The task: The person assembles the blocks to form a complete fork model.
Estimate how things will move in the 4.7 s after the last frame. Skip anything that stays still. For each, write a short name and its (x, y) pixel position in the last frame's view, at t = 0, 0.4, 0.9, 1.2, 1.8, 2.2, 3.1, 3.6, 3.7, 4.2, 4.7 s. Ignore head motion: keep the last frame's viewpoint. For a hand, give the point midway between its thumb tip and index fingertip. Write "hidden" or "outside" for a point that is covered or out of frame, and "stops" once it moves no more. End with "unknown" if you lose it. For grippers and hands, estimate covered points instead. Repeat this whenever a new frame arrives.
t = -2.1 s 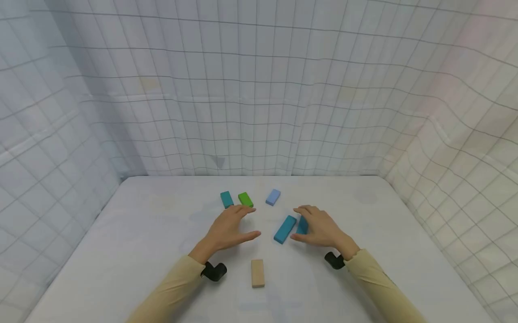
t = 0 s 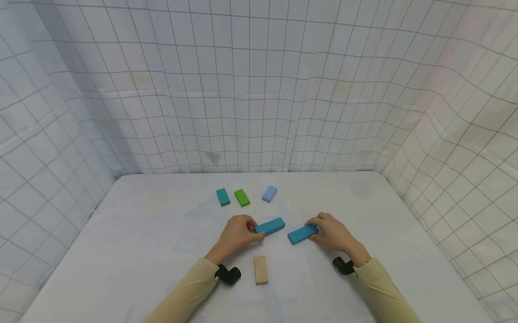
long blue block: (270, 227) (252, 225) (245, 228) (248, 225) (239, 223) (247, 228) (258, 233) stops
long blue block: (303, 233) (303, 233) (294, 229) (290, 228) (287, 229) (287, 230) (277, 213) (271, 212) (271, 212) (266, 210) (260, 208)
left hand: (251, 232) (237, 233) (228, 237) (229, 229) (225, 234) (235, 242) (248, 231) (245, 229) (246, 231) (250, 240) (249, 239)
right hand: (300, 232) (299, 232) (291, 230) (287, 231) (285, 233) (284, 233) (274, 219) (268, 216) (267, 216) (263, 213) (259, 210)

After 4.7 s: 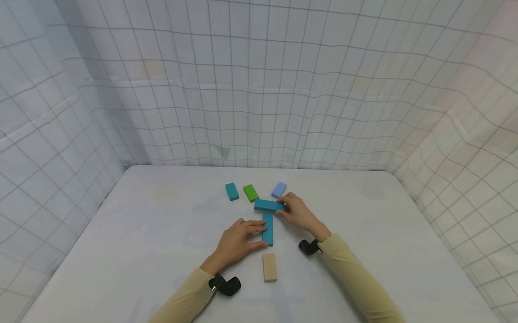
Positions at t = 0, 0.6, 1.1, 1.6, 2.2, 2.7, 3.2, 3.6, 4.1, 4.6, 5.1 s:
right hand: (268, 207) (268, 209) (267, 211) (266, 211) (266, 211) (266, 211) (266, 211) (267, 211) (267, 211) (267, 211) (269, 227)

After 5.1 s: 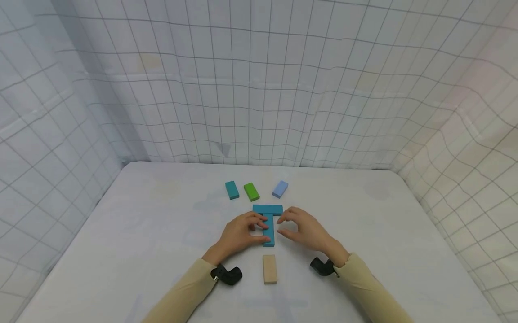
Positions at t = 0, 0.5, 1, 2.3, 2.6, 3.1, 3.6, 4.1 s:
natural wood block: (270, 269) (270, 269) (269, 267) (271, 261) stops
right hand: (270, 228) (263, 272) (260, 269) (262, 266) (262, 266) (261, 263) (261, 262) (262, 255)

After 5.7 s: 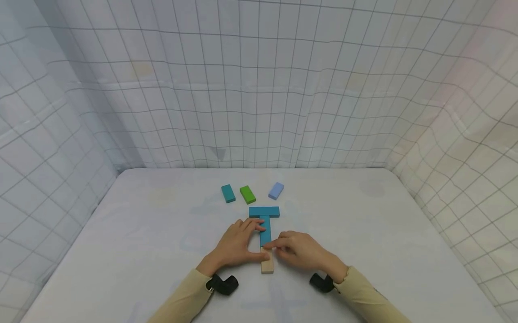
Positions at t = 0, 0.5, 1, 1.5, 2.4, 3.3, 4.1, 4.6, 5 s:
right hand: (263, 248) (270, 217) (271, 194) (269, 193) (273, 195) (271, 198) stops

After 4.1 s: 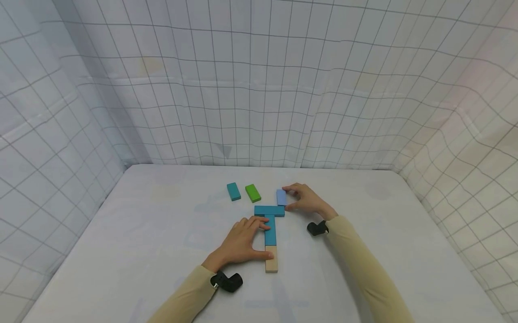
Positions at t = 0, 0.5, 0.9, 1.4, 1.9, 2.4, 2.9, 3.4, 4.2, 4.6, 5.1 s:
right hand: (276, 199) (275, 199) (276, 200) (276, 200) (271, 194) (251, 194) (247, 196) (245, 196) (244, 196) (245, 196) (254, 194)

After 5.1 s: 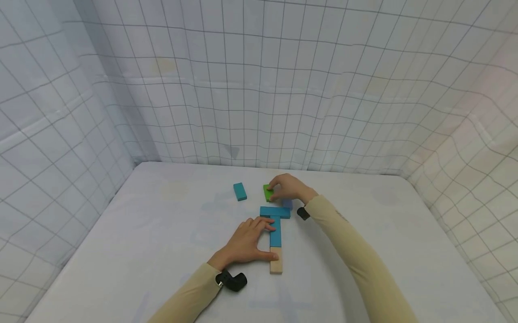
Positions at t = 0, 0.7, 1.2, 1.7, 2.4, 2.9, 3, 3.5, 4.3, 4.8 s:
right hand: (260, 195) (262, 188) (265, 190) (267, 192) (267, 196) (266, 197) (266, 197) (266, 197) (270, 202) (269, 212)

